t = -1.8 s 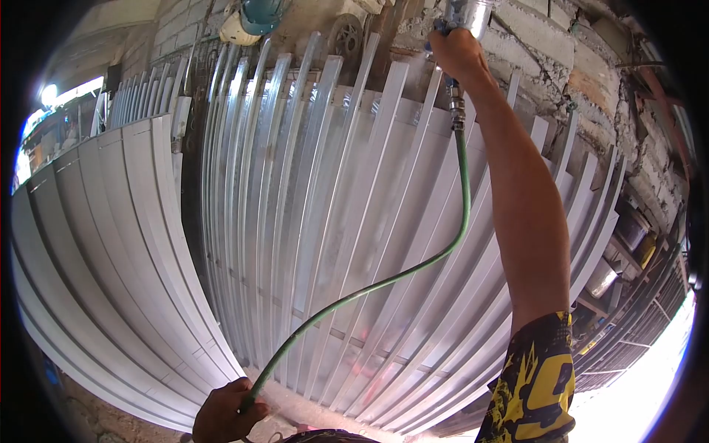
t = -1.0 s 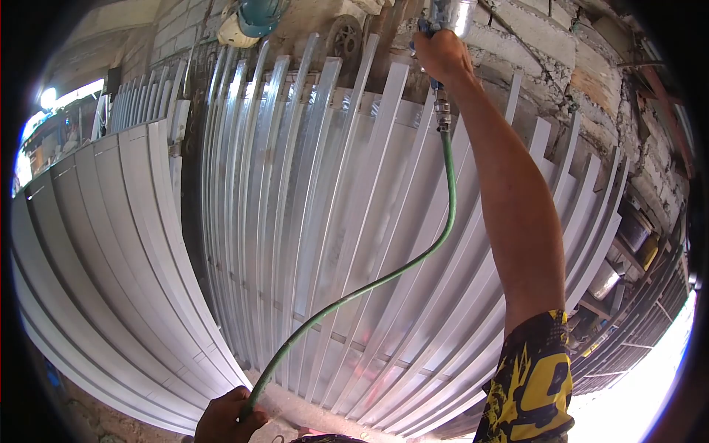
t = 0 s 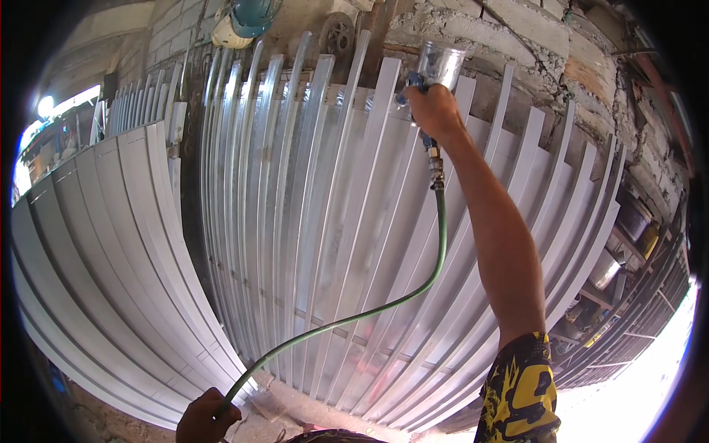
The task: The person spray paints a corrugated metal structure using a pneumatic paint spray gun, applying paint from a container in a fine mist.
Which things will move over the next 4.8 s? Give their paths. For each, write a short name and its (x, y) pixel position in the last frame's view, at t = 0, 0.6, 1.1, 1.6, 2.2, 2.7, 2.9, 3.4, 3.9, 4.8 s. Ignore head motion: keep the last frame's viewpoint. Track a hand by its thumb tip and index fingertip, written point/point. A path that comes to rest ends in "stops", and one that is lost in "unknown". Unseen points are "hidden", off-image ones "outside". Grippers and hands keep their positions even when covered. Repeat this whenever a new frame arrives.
paint spray gun with metal cup: (430, 81) (406, 160) (387, 225) (398, 235) (428, 155) (490, 56) (505, 30) (517, 18) (515, 21) (486, 112)
green air hose: (371, 312) (343, 354) (329, 379) (332, 381) (357, 352) (410, 302) (421, 282) (428, 261) (433, 263) (411, 328)
left hand: (238, 417)/(239, 418) (230, 420)/(229, 421) (231, 419)/(228, 423) (232, 420)/(230, 422) (238, 420)/(238, 423) (248, 416)/(246, 421) (256, 413)/(255, 419) (261, 410)/(259, 414) (266, 412)/(262, 415) (262, 415)/(253, 422)
right hand: (411, 91)/(416, 109) (386, 177)/(395, 182) (368, 241)/(379, 238) (379, 252)/(386, 248) (409, 172)/(415, 176) (469, 62)/(474, 78) (483, 34)/(489, 48) (492, 18)/(498, 34) (492, 23)/(497, 37) (467, 120)/(472, 141)

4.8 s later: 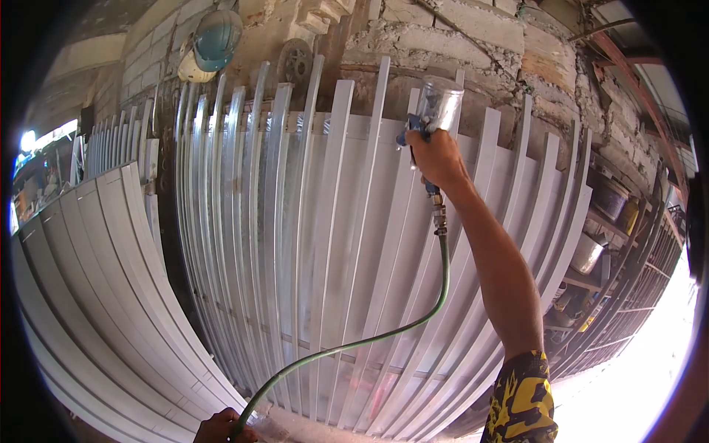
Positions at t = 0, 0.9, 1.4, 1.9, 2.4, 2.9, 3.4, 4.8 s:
paint spray gun with metal cup: (430, 122) (456, 54) (463, 20) (446, 37) (425, 101) (409, 177) (385, 256) (390, 213)
green air hose: (371, 339) (391, 296) (396, 277) (382, 291) (358, 322) (338, 359) (318, 394) (311, 372)
left hand: (249, 432)/(242, 438) (257, 431)/(255, 436) (256, 431)/(253, 437) (249, 429)/(247, 434) (233, 427)/(234, 430) (229, 429)/(226, 431) (223, 432)/(220, 434) (237, 434)/(224, 434)
right hand: (411, 133)/(420, 153) (434, 58)/(440, 78) (437, 22)/(443, 38) (424, 44)/(434, 57) (405, 111)/(413, 130) (389, 195)/(398, 197) (366, 276)/(377, 271) (366, 232)/(381, 223)

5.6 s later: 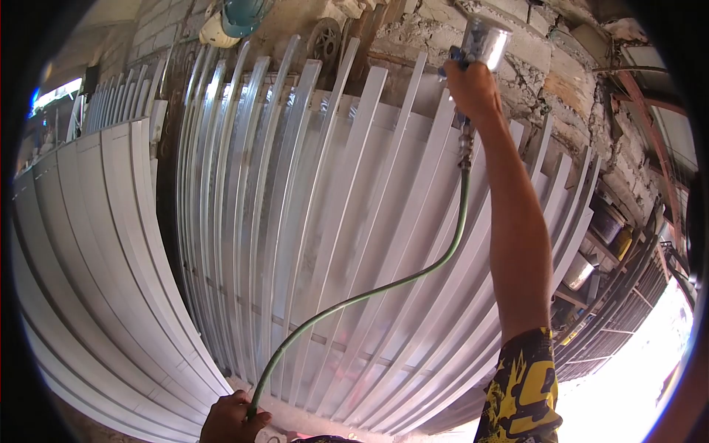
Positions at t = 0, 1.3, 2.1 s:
paint spray gun with metal cup: (473, 56) (413, 134) (277, 311)
green air hose: (377, 291) (368, 358) (293, 405)
left hand: (268, 419)/(255, 417) (271, 398)/(264, 383) (283, 382)/(280, 357)
right hand: (451, 65)/(458, 80) (386, 143)/(388, 163) (256, 336)/(271, 338)

